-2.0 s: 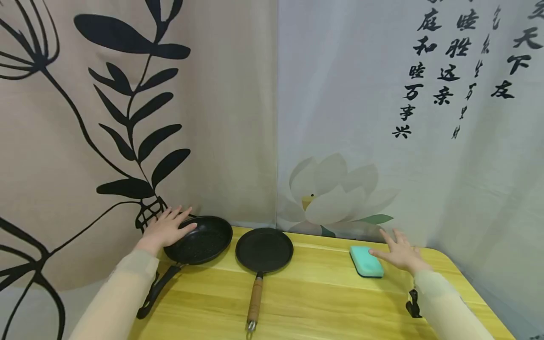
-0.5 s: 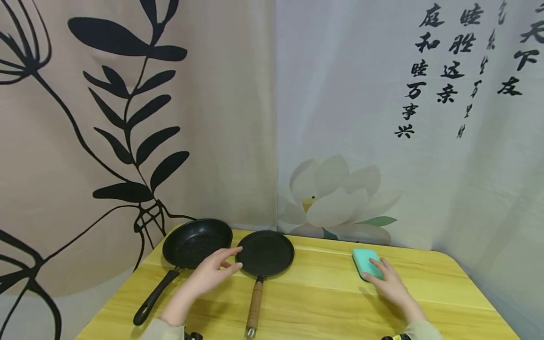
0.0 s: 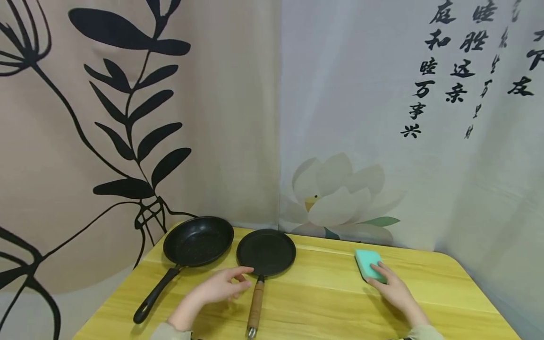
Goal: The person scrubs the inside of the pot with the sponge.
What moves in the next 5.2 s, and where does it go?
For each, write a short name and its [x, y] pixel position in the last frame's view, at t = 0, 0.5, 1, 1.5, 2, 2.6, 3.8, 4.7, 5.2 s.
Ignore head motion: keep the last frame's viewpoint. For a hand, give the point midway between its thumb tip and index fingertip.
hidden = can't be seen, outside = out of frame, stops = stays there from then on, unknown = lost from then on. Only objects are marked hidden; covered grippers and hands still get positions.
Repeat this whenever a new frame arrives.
flat black pan with wooden handle: [266, 254] [266, 254] [267, 255] [267, 254] [267, 255] [267, 256] [287, 260] [293, 262] hidden
turquoise sponge: [370, 265] [370, 265] [372, 269] [373, 271] [374, 268] [366, 264] [344, 259] [333, 263] [328, 265]
left hand: [249, 275] [257, 295] [261, 298] [259, 296] [259, 296] [262, 297] [279, 304] [288, 307] unknown
right hand: [363, 270] [365, 272] [366, 274] [368, 276] [370, 271] [363, 265] [340, 263] [330, 265] [326, 269]

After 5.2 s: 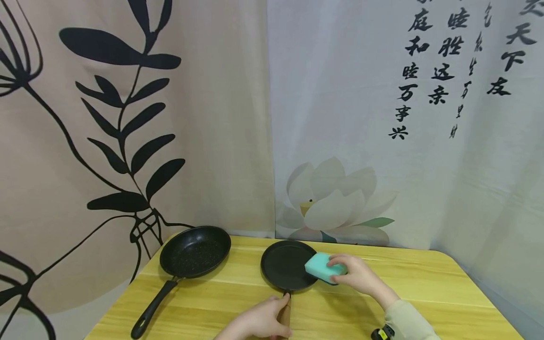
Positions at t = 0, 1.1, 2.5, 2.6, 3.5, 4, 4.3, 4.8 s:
turquoise sponge: [325, 268] [319, 275] [309, 278] [309, 278] [298, 279] [293, 278] [290, 276] [286, 274]
right hand: [322, 272] [316, 277] [307, 280] [306, 281] [296, 281] [291, 281] [289, 280] [284, 278]

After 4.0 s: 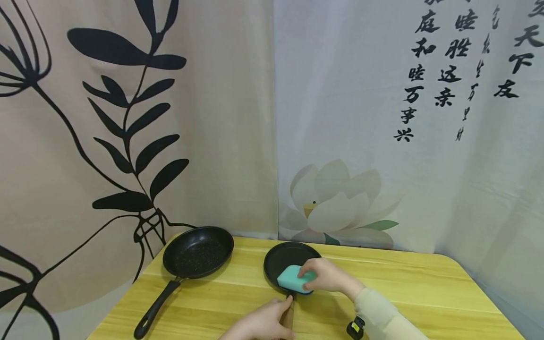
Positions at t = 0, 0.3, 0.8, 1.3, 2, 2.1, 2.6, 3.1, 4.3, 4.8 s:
turquoise sponge: [297, 280] [294, 278] [289, 276] [284, 273] [282, 271] [282, 271] [281, 265] [280, 262] [284, 257] [288, 255]
right hand: [295, 283] [292, 282] [287, 280] [282, 279] [278, 275] [278, 275] [276, 271] [277, 269] [281, 261] [285, 259]

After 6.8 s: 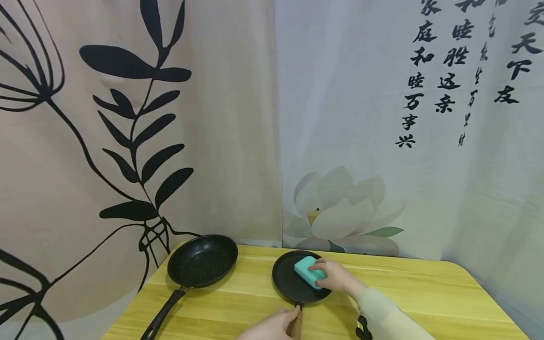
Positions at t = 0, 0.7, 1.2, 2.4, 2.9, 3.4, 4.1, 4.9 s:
turquoise sponge: [310, 272] [309, 278] [307, 281] [296, 281] [291, 280] [290, 273] [291, 269] [292, 266]
right hand: [306, 276] [304, 283] [302, 286] [292, 287] [288, 286] [286, 280] [287, 275] [287, 271]

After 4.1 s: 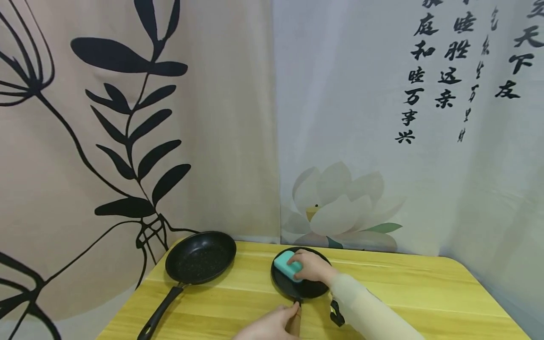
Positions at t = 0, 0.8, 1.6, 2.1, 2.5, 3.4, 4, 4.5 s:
turquoise sponge: [289, 265] [290, 263] [296, 260] [301, 260] [306, 263] [308, 271] [306, 277] [301, 278]
right hand: [286, 272] [285, 268] [291, 265] [296, 265] [302, 267] [303, 277] [300, 283] [297, 285]

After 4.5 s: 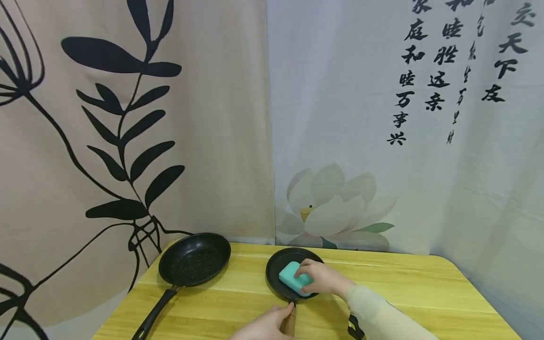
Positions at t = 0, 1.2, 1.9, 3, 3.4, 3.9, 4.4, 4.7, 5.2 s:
turquoise sponge: [296, 279] [283, 271] [287, 264] [298, 265] [300, 269] [304, 273] [304, 276] [305, 274] [314, 259]
right hand: [292, 285] [280, 277] [282, 269] [293, 270] [296, 273] [298, 280] [299, 283] [300, 276] [312, 259]

